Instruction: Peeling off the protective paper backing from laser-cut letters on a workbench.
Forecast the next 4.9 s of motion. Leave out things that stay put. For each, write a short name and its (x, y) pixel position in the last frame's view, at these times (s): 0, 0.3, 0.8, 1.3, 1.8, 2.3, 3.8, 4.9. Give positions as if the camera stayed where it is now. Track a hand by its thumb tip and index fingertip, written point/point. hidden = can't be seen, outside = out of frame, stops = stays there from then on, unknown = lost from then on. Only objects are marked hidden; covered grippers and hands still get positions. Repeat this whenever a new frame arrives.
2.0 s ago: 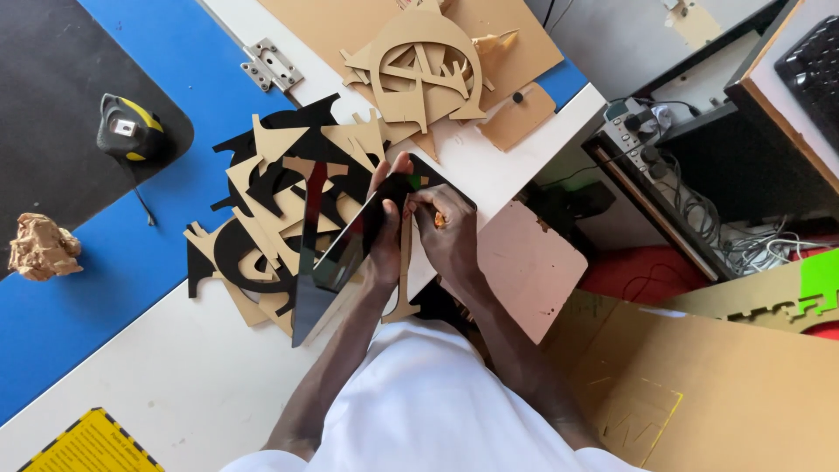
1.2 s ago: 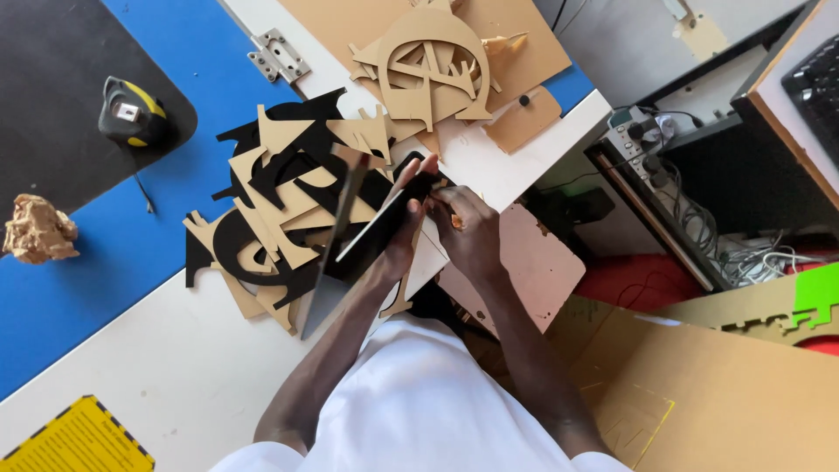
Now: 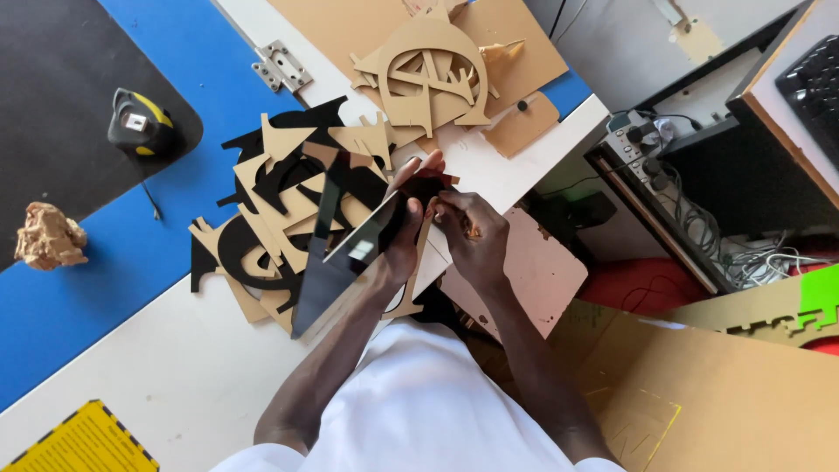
black acrylic letter N with tan backing: (364, 240) (365, 238) (355, 234) (318, 214) (307, 215) (283, 193) (278, 211) (340, 243)
wad of peeled tan paper scraps: (469, 231) (459, 217) (455, 222) (466, 249) (461, 261) (470, 278) (420, 259) (474, 233)
left hand: (416, 203)/(420, 157) (413, 207)/(417, 163) (401, 191)/(400, 152) (343, 156)/(327, 131) (324, 154)/(299, 130) (319, 143)/(314, 114) (310, 159)/(303, 135) (353, 191)/(391, 169)
right hand: (441, 203)/(438, 199) (433, 199)/(436, 199) (423, 204)/(423, 203) (460, 219)/(460, 219) (455, 227)/(454, 227) (446, 229)/(437, 227) (397, 254)/(399, 251) (498, 192)/(494, 192)

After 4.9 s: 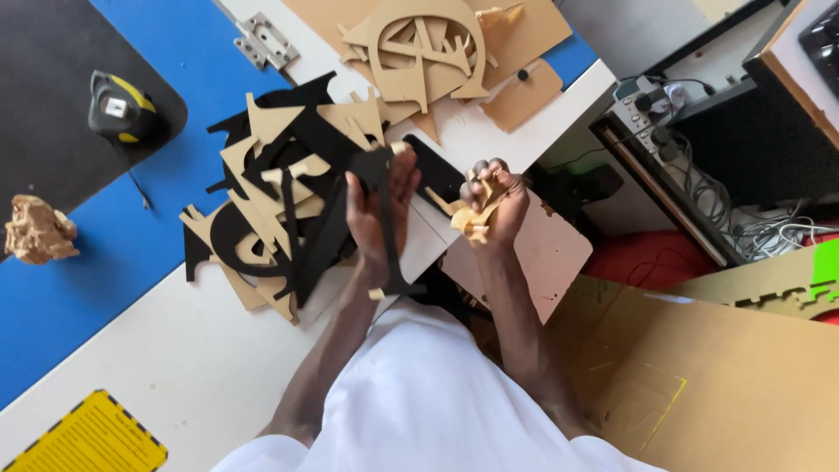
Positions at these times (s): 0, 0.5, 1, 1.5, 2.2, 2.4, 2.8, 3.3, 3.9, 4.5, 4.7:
black acrylic letter N with tan backing: (336, 226) (356, 213) (357, 221) (358, 217) (295, 203) (306, 189) (305, 241) (309, 255) (309, 263) (335, 237) (343, 226)
wad of peeled tan paper scraps: (473, 214) (419, 193) (432, 201) (444, 183) (445, 203) (445, 208) (446, 222) (439, 236) (427, 231) (456, 236) (439, 247)
left hand: (347, 172)/(386, 148) (350, 173)/(375, 168) (375, 162)/(413, 151) (380, 163)/(412, 145) (314, 139)/(315, 102) (405, 162)/(430, 134) (377, 163)/(385, 122) (375, 176)/(383, 127) (374, 177)/(384, 126) (372, 154)/(376, 115) (352, 148)/(351, 115)
right hand: (498, 170)/(494, 170) (414, 195)/(398, 183) (421, 186)/(410, 192) (426, 182)/(441, 165) (426, 207)/(425, 238) (434, 184)/(423, 207) (413, 213)/(413, 204) (415, 218)/(410, 219) (415, 217)/(415, 215) (435, 225)/(417, 227) (412, 242)/(394, 236)

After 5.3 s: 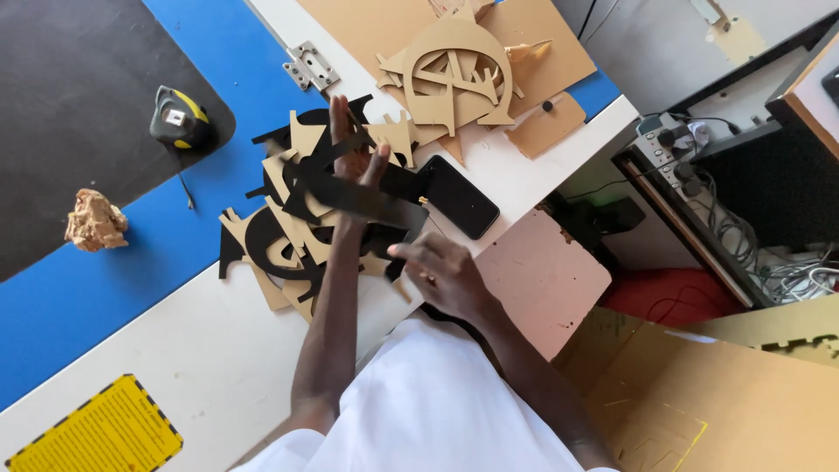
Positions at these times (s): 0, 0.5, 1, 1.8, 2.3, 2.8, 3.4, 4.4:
black acrylic letter N with tan backing: (361, 203) (359, 200) (382, 195) (396, 193) (399, 194) (399, 186) (406, 193) (410, 190)
wad of peeled tan paper scraps: (430, 277) (424, 286) (418, 297) (433, 284) (428, 279) (453, 258) (440, 266) (441, 266)
left hand: (385, 137)/(325, 95) (329, 212)/(354, 168) (391, 193)/(388, 167) (400, 188)/(413, 177) (405, 190)/(414, 175) (404, 188)/(407, 166) (422, 193)/(430, 176) (422, 192)/(428, 176)
right hand: (409, 259)/(391, 248) (385, 269)/(371, 258) (388, 282)/(377, 282) (405, 267)/(399, 267) (413, 269)/(412, 268) (437, 253)/(442, 241) (406, 252)/(399, 247) (417, 253)/(416, 253)

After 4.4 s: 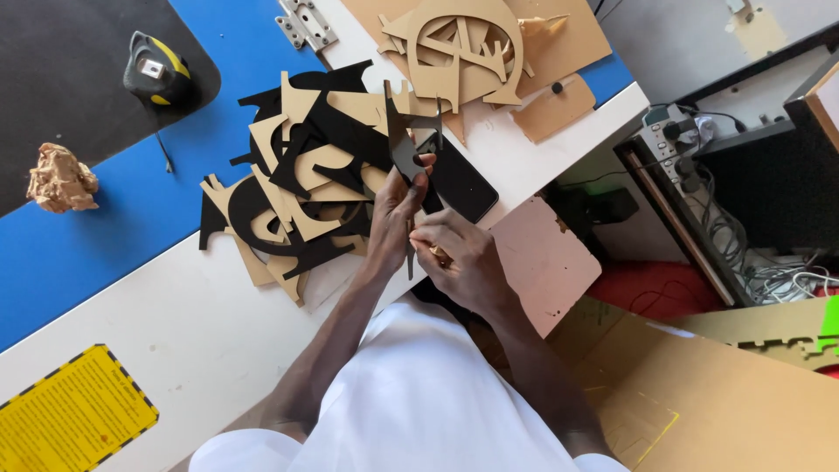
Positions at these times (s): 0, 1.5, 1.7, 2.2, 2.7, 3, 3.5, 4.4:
black acrylic letter N with tan backing: (412, 170) (440, 232) (441, 231) (450, 230) (463, 243) (463, 249) (390, 206) (320, 168)
wad of peeled tan paper scraps: (439, 254) (507, 196) (507, 197) (520, 200) (531, 217) (537, 221) (526, 206) (445, 193)
left hand: (423, 174)/(431, 156) (443, 230)/(465, 174) (446, 229)/(467, 172) (452, 225)/(468, 170) (474, 226)/(493, 181) (475, 233)/(509, 190) (416, 186)/(411, 127) (383, 181)/(390, 149)
right hand: (415, 239)/(414, 239) (478, 171)/(478, 164) (476, 176)/(477, 166) (492, 177)/(494, 168) (507, 188)/(509, 184) (516, 196)/(517, 201) (525, 189)/(529, 189) (424, 185)/(427, 179)

